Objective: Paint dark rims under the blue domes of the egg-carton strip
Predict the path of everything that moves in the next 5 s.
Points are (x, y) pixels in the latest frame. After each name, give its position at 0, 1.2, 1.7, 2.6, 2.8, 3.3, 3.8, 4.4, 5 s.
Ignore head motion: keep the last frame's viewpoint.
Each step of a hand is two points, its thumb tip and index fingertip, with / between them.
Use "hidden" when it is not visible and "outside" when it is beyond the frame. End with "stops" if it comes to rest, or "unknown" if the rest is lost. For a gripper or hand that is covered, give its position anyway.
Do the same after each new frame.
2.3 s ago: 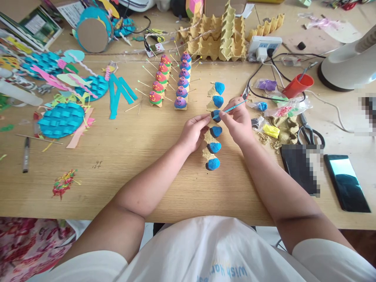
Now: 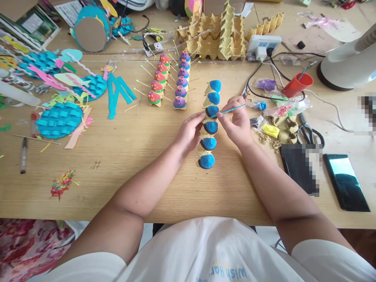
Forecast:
right hand: (217, 114)/(217, 112) (215, 114)/(218, 112) (223, 109)/(223, 109) (218, 112)/(219, 112) (217, 111)/(219, 112) (223, 110)/(224, 111) (218, 112)/(221, 113) (222, 109)/(225, 112) (220, 109)/(224, 113)

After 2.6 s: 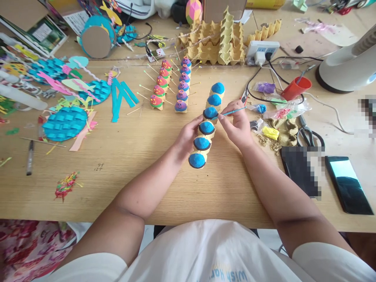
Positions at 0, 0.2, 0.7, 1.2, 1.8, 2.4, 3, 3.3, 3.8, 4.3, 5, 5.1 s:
right hand: (218, 115)/(219, 115) (217, 114)/(219, 115) (223, 113)/(224, 114) (218, 115)/(221, 116) (222, 112)/(225, 115) (220, 112)/(224, 116) (219, 113)/(223, 116) (224, 110)/(226, 115) (223, 108)/(226, 113) (217, 115)/(221, 118) (213, 116)/(220, 119) (213, 116)/(221, 118)

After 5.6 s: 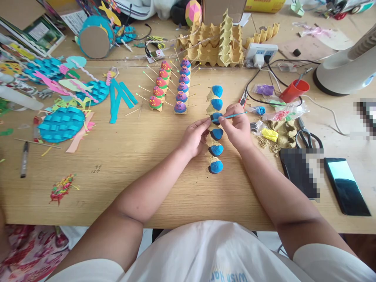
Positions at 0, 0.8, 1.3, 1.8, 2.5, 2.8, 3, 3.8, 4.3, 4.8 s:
right hand: (216, 116)/(224, 120) (221, 113)/(227, 116) (221, 110)/(228, 115) (220, 112)/(230, 115) (221, 113)/(229, 116) (219, 113)/(227, 118) (216, 114)/(226, 118) (213, 118)/(222, 120) stops

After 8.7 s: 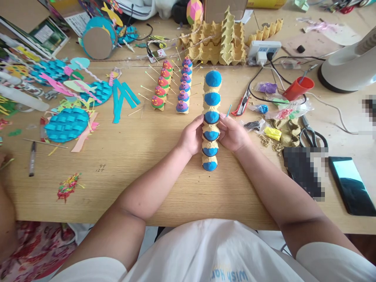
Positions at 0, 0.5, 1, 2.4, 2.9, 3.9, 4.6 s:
egg-carton strip with blue domes: (211, 125) (211, 126) (211, 125) (212, 123) (213, 121) (214, 121) (217, 120)
thin blue paintbrush: (229, 110) (228, 111) (228, 111) (232, 110) (233, 110) (233, 112) (238, 107)
left hand: (203, 109)/(210, 118) (200, 107)/(210, 117) (199, 107)/(209, 116) (207, 111)/(209, 117) (209, 111)/(211, 115) (213, 114)/(213, 113) (214, 115)/(214, 114)

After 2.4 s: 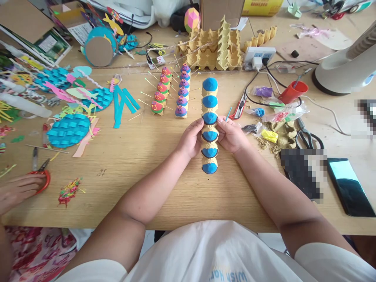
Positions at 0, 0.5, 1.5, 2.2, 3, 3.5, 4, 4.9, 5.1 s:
left hand: (204, 115)/(207, 121) (207, 115)/(209, 120) (210, 118)/(210, 117) (212, 119)/(211, 118) (209, 117)/(208, 122) (207, 115)/(210, 121) stops

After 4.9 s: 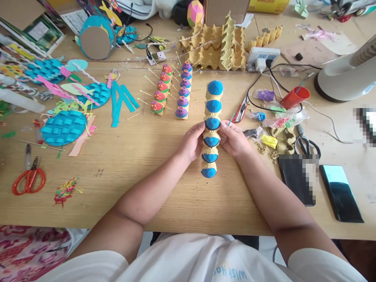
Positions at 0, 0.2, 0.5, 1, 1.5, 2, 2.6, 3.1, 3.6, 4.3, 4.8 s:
left hand: (207, 117)/(209, 127) (207, 118)/(208, 127) (207, 117)/(207, 128) (204, 118)/(207, 127) (206, 120)/(210, 128) (209, 120)/(212, 128) (209, 122)/(210, 130) (208, 118)/(211, 127) (213, 123)/(210, 123) (213, 124)/(210, 125) (210, 121)/(209, 126)

